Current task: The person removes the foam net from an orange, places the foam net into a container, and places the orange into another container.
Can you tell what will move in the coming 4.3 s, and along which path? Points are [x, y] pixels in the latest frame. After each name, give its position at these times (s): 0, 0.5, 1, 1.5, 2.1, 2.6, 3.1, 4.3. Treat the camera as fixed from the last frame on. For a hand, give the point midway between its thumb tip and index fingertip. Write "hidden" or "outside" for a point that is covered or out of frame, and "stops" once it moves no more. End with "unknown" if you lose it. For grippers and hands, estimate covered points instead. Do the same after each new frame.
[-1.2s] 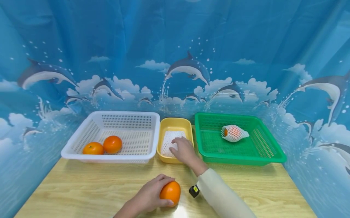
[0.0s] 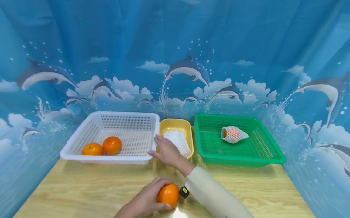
orange: [168, 196] [166, 198] [148, 170] [126, 140] [125, 144] [129, 150] [130, 151] [124, 151]
left hand: [172, 195] [170, 198] [148, 166] [127, 137] [127, 140] [130, 148] [131, 149] [152, 133]

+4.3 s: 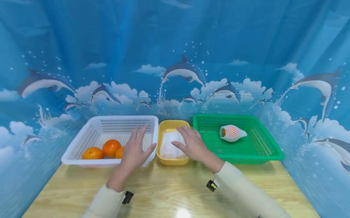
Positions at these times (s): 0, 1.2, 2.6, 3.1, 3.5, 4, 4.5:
orange in foam net: [230, 133] [230, 133] [228, 138] [225, 139] [223, 140] [221, 141] [214, 139]
white foam net: [233, 133] [233, 133] [225, 138] [223, 139] [222, 140] [220, 141] [213, 140]
left hand: [151, 135] [198, 139] [204, 149] [204, 149] unknown
right hand: [174, 135] [216, 121] [227, 132] unknown

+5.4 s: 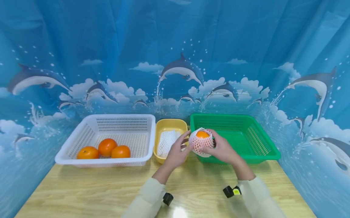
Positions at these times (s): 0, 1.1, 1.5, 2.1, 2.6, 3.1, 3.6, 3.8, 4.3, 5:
orange in foam net: [202, 141] [184, 151] [176, 146] [176, 148] [179, 151] [181, 158] [172, 172] [171, 176] [171, 183] [174, 184]
white foam net: [201, 144] [187, 152] [179, 146] [178, 147] [182, 150] [181, 156] [172, 171] [171, 176] [171, 183] [174, 182]
left hand: [192, 136] [180, 148] [173, 144] [171, 144] [171, 147] [168, 153] [172, 171] [171, 175] [171, 181] [172, 180]
right hand: [201, 139] [187, 141] [187, 140] [180, 146] [182, 146] [180, 155] [169, 173] [168, 179] [170, 184] [172, 183]

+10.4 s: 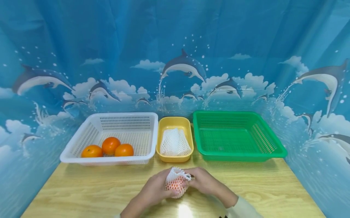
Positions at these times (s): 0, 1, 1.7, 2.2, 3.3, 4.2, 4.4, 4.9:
left hand: [177, 181] [171, 181] [176, 183] [173, 182] [176, 178] [172, 173] [174, 173] [175, 176]
right hand: [178, 182] [175, 183] [177, 181] [176, 179] [177, 174] [174, 178] [174, 178] [178, 174]

